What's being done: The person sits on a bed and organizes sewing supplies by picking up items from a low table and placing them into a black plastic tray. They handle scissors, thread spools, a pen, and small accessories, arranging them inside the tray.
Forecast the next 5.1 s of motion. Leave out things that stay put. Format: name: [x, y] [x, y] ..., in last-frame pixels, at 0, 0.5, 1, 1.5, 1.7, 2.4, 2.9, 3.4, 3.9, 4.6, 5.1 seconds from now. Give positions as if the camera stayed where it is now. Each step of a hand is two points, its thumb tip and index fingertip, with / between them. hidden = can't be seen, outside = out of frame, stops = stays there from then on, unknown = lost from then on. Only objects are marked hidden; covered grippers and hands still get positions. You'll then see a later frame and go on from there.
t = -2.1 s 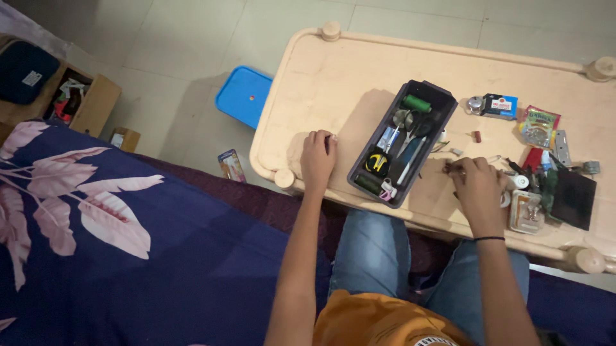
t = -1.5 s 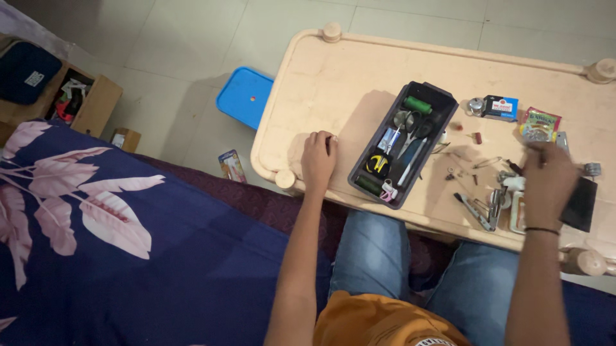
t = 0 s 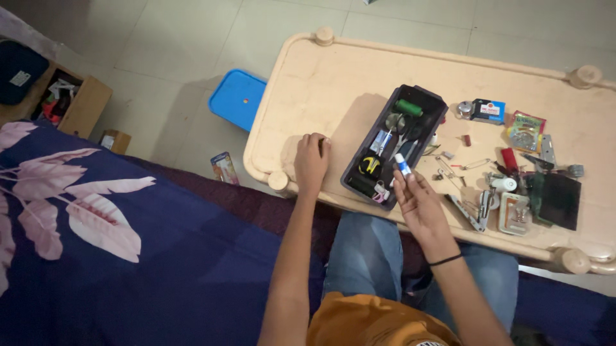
small blue and white tube: [402, 165] [409, 166] [411, 161] [396, 159] [371, 170] [364, 179] stops
large safety pin: [476, 163] [476, 163] [476, 163] [476, 163] [476, 163] [476, 163] [476, 163] [476, 163] [440, 163] [394, 164] [371, 155]
right hand: [414, 177]/[410, 171] [416, 180]/[413, 179] [415, 176]/[414, 177] [398, 175]/[402, 172] [384, 181]/[389, 176] [375, 184]/[378, 182] [376, 183]/[378, 182] [413, 163]/[419, 160] [474, 163]/[475, 162] [407, 160]/[406, 156] [371, 157]/[375, 152]

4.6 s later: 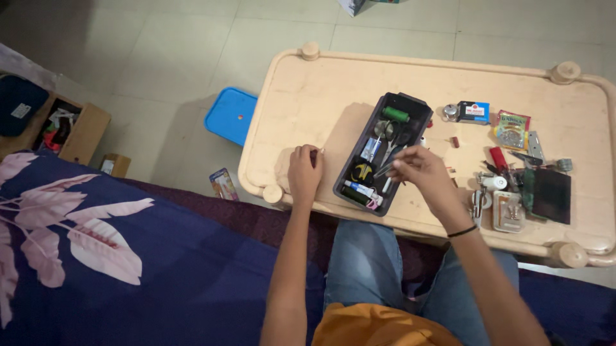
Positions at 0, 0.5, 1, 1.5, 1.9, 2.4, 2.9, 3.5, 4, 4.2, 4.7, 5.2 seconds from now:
large safety pin: [385, 168] [363, 161] hidden hidden hidden hidden hidden hidden hidden hidden hidden hidden
thin safety pin: [436, 168] [436, 168] [436, 168] [436, 168] [437, 169] [438, 169] [402, 169] [350, 185] hidden hidden hidden hidden
right hand: [398, 164]/[397, 159] [363, 162]/[366, 158] [358, 164]/[364, 159] [358, 162]/[364, 155] [440, 164]/[445, 160] [439, 169]/[443, 163] [405, 171]/[408, 165] [356, 195]/[356, 186] [356, 198]/[356, 193] [357, 197]/[355, 195] [429, 183]/[432, 173] [425, 179]/[433, 172]

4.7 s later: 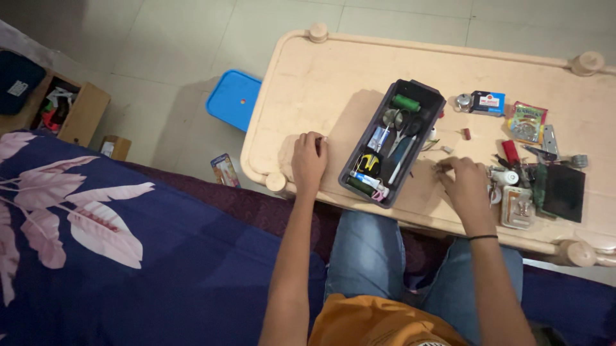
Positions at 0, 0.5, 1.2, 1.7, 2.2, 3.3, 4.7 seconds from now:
small metal clip: [439, 168] [436, 169] [409, 162] [435, 110] hidden hidden hidden
small whitish rectangular piece: [447, 149] [447, 149] [447, 149] [447, 149] [447, 149] [447, 149] [426, 147]
right hand: [437, 176]/[441, 165] [433, 171]/[442, 165] [412, 166]/[411, 159] [437, 115]/[436, 107] [425, 110]/[428, 105] [492, 132]/[489, 125] [430, 149]/[430, 141]

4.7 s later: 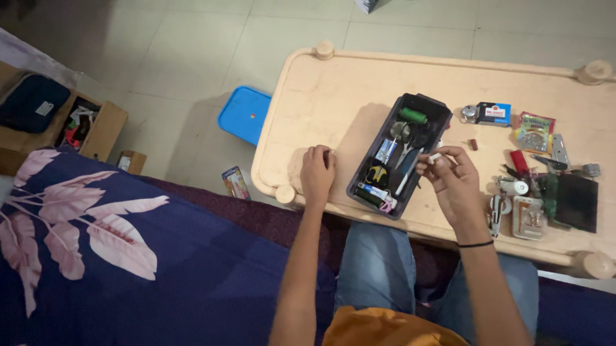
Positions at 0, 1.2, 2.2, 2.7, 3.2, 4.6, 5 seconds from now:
small whitish rectangular piece: [434, 158] [446, 154] [438, 134] [434, 125] stops
small white thread spool: hidden hidden hidden hidden hidden [434, 150] [415, 158]
right hand: [438, 160]/[439, 152] [447, 154]/[445, 160] [437, 119]/[446, 112] [436, 121]/[440, 119] [451, 119]/[455, 117] [431, 161]/[435, 147] [413, 168]/[419, 163]

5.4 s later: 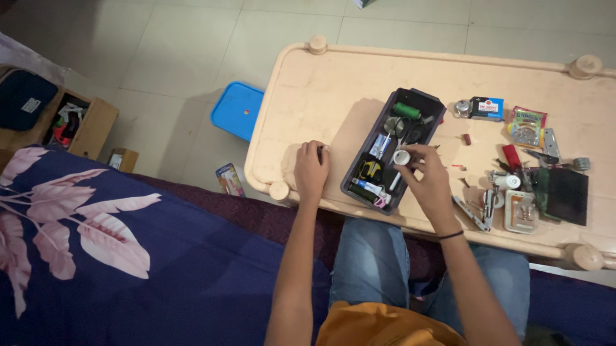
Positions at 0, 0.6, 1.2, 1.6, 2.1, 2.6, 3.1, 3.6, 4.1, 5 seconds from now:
small white thread spool: [401, 158] [397, 159] [395, 168] [391, 169] stops
white thread spool: [509, 181] [509, 181] [509, 181] [509, 181] [509, 181] [511, 178] [513, 176] [427, 149] [398, 154] [390, 158]
right hand: [396, 166]/[407, 149] [393, 168]/[399, 150] [396, 174]/[396, 161] [394, 173]/[393, 164] [393, 174]/[393, 160] [504, 178]/[515, 167] [505, 181]/[517, 168] [431, 161]/[435, 146] [400, 162]/[399, 144] [402, 157]/[393, 148]

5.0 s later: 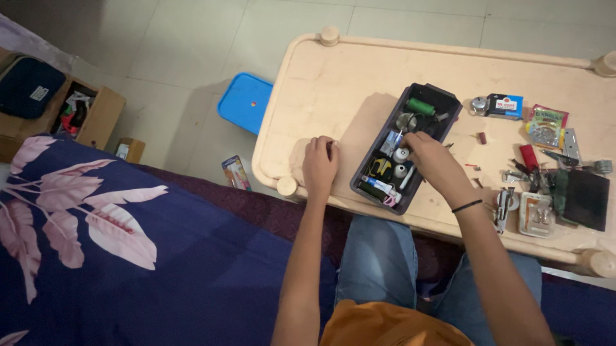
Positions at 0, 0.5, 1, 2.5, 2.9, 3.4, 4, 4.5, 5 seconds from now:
tiny metal ring: [448, 175] [448, 175] [448, 175] [448, 175] [448, 175] [448, 175] [446, 174] [407, 163] [404, 150]
right hand: [414, 154]/[405, 144] [492, 166]/[494, 153] [467, 166]/[475, 159] [400, 170]/[405, 166] [401, 169]/[405, 166] [466, 170]/[470, 164] [443, 175]/[450, 171] [410, 168]/[414, 161] [407, 153]/[407, 149]

